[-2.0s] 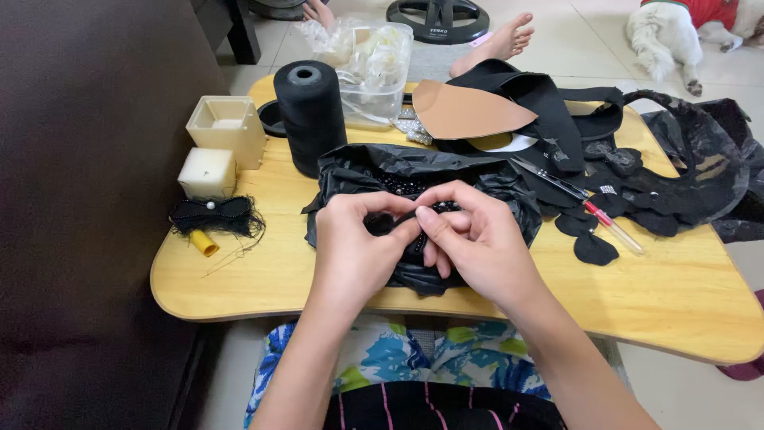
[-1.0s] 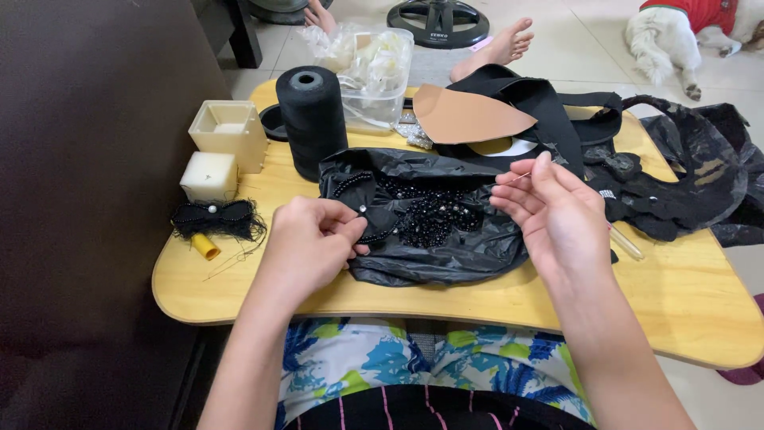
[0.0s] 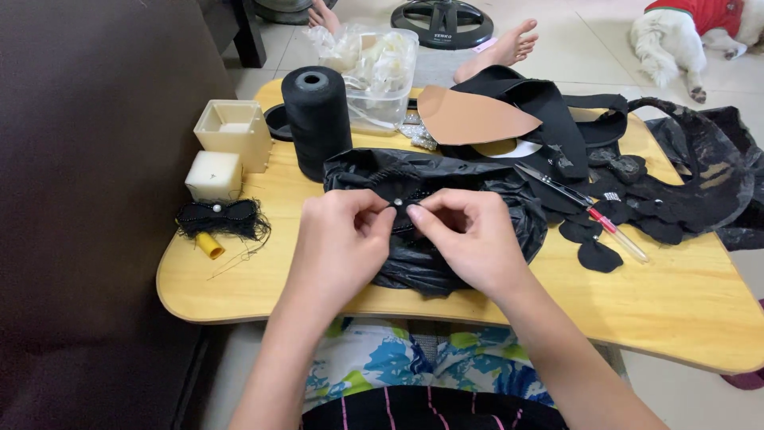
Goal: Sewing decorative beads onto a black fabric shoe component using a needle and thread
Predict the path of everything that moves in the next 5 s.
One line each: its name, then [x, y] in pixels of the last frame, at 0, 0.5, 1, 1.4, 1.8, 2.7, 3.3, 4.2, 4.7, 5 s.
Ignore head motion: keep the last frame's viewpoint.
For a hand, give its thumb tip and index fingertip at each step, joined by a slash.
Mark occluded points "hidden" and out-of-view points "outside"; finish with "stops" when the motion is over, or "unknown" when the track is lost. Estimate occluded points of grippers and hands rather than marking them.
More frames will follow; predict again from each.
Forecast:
black fabric bow with beaded edge: [398, 203] [406, 200] [404, 207] [402, 202] [386, 201] [390, 214] [375, 211] [325, 210] [327, 210] [335, 215]
threaded sewing needle: [408, 207] [415, 209] [420, 210] [419, 203] [412, 214] [438, 204] [459, 191] [502, 157] [454, 187] [457, 187]
left hand: [381, 217]/[391, 219] [416, 217]/[409, 235] [421, 244]/[413, 241] [420, 234]/[417, 235] [398, 221]/[396, 218] [406, 227]/[405, 232] [393, 222]/[388, 234] [348, 225]/[350, 239] [348, 226]/[349, 244] [353, 233]/[352, 251]
right hand: [420, 215]/[410, 218] [427, 219]/[417, 223] [431, 219]/[421, 227] [428, 209]/[416, 227] [419, 212]/[408, 217] [448, 201]/[449, 221] [467, 189]/[470, 208] [516, 144]/[496, 172] [460, 188]/[453, 194] [465, 193]/[457, 197]

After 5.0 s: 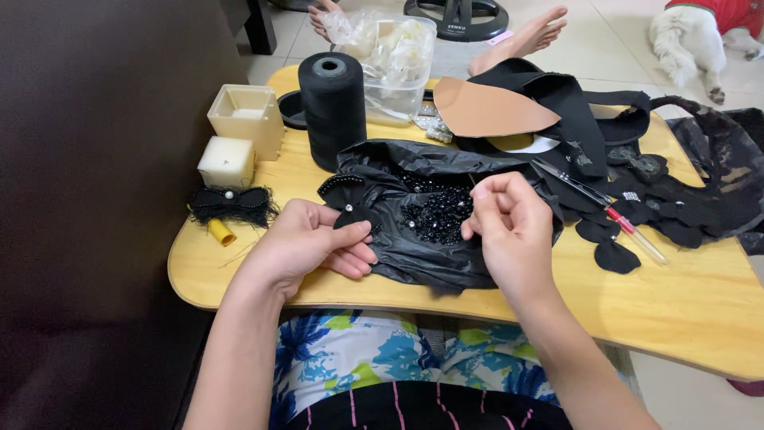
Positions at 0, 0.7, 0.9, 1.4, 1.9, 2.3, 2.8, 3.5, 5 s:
black fabric bow with beaded edge: [349, 207] [336, 201] [321, 248] stops
threaded sewing needle: [473, 183] [456, 193] [458, 190] [402, 221] [471, 193] [465, 190] [461, 200] [460, 203] [431, 211]
left hand: [366, 226]/[364, 244] [356, 212]/[337, 223] [337, 198]/[290, 168] [350, 198]/[348, 187] [363, 204]/[361, 196] [363, 210]/[365, 205] [384, 189]/[374, 189] [386, 199]/[387, 191] [418, 202]/[404, 195]
right hand: [481, 189]/[473, 192] [464, 194]/[457, 206] [465, 195]/[456, 206] [409, 221]/[409, 233] [481, 192]/[474, 193] [473, 201]/[464, 205] [466, 204]/[456, 211] [466, 206]/[455, 214] [440, 224]/[430, 221]

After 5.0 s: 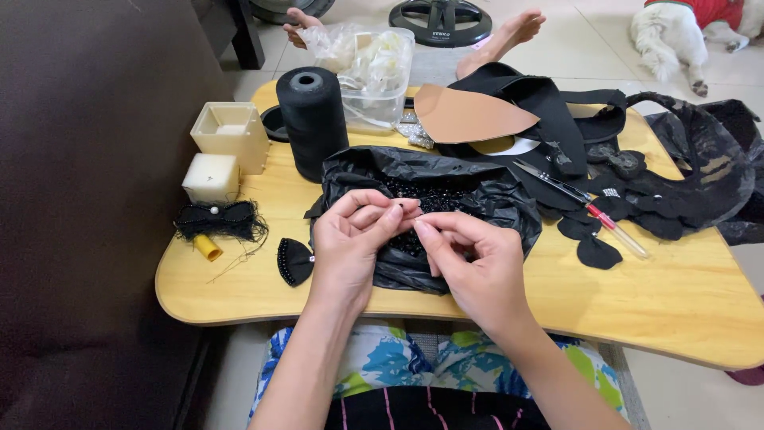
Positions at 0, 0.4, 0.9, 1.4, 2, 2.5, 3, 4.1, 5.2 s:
threaded sewing needle: [411, 217] [411, 218] [424, 214] [456, 193] [453, 193] [448, 196] [449, 199] [449, 199] [467, 191]
left hand: [399, 208]/[386, 202] [404, 212]/[387, 203] [417, 224]/[400, 199] [367, 204]/[374, 194] [401, 231]/[395, 222] [388, 203]/[384, 204] [368, 218]/[373, 210] [385, 200]/[381, 202] [361, 233]/[375, 226]
right hand: [420, 230]/[410, 227] [422, 230]/[410, 227] [430, 221]/[421, 226] [461, 205]/[456, 202] [460, 208]/[455, 212] [454, 211]/[450, 214] [454, 212]/[450, 216] [455, 214]/[450, 215] [473, 205]/[464, 205]

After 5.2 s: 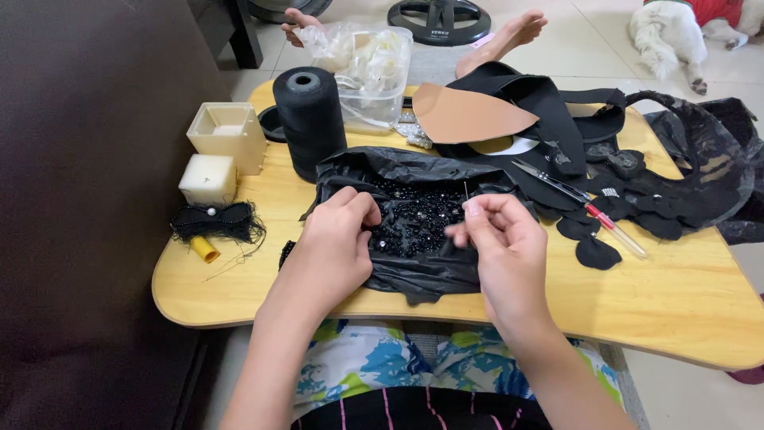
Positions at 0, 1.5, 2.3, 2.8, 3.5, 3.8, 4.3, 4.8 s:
threaded sewing needle: [467, 191] [447, 203] [458, 197] [457, 200] [455, 200] [456, 199] [427, 216] [420, 222]
left hand: [360, 233]/[374, 227] [391, 228]/[383, 227] [408, 210]/[404, 209] [422, 229]/[418, 234] [426, 238]/[421, 230] [391, 215]/[396, 198] [409, 209]/[391, 197] [406, 205]/[398, 196]
right hand: [472, 205]/[464, 205] [456, 212]/[449, 218] [463, 208]/[456, 210] [463, 209]/[455, 213] [461, 210]/[454, 212] [462, 209]/[455, 213] [435, 224]/[430, 224] [427, 231]/[421, 229]

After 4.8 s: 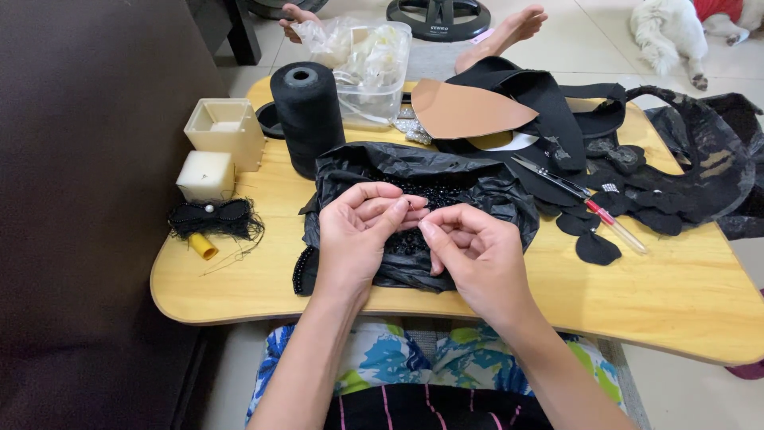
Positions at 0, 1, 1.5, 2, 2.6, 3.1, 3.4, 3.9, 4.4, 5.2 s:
threaded sewing needle: [419, 219] [420, 218] [471, 185] [467, 185] [467, 185] [430, 212] [424, 216] [424, 216] [442, 206] [469, 186]
left hand: [404, 202]/[397, 193] [412, 213]/[396, 188] [414, 214]/[418, 213] [431, 216]/[426, 221] [409, 210]/[407, 181] [412, 204]/[393, 187] [410, 201]/[400, 182] [414, 203]/[404, 183] [408, 200]/[391, 170] [431, 216]/[446, 217]
right hand: [426, 228]/[420, 226] [428, 227]/[420, 226] [475, 202]/[467, 195] [471, 202]/[464, 198] [469, 200]/[464, 196] [439, 222]/[433, 215] [432, 226]/[424, 224] [432, 225]/[425, 220] [449, 217]/[443, 205] [470, 203]/[466, 196]

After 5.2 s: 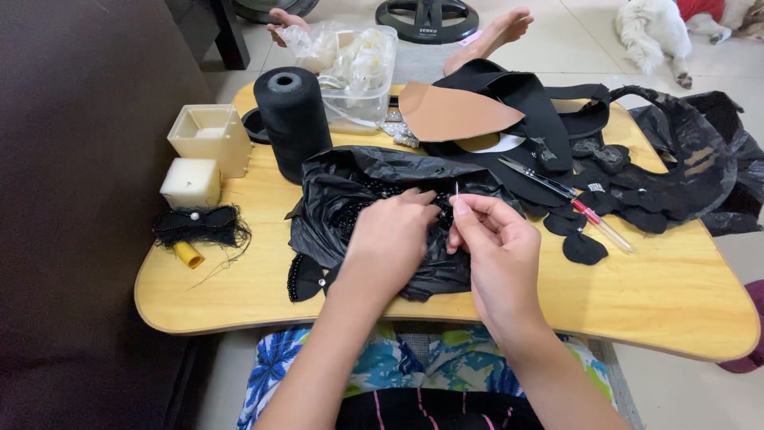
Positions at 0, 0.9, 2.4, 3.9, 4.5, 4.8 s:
left hand: [420, 219]/[435, 220] [366, 206]/[374, 186] [382, 209]/[389, 201] [358, 213]/[360, 213] [353, 210]/[361, 202] [375, 205]/[378, 202]

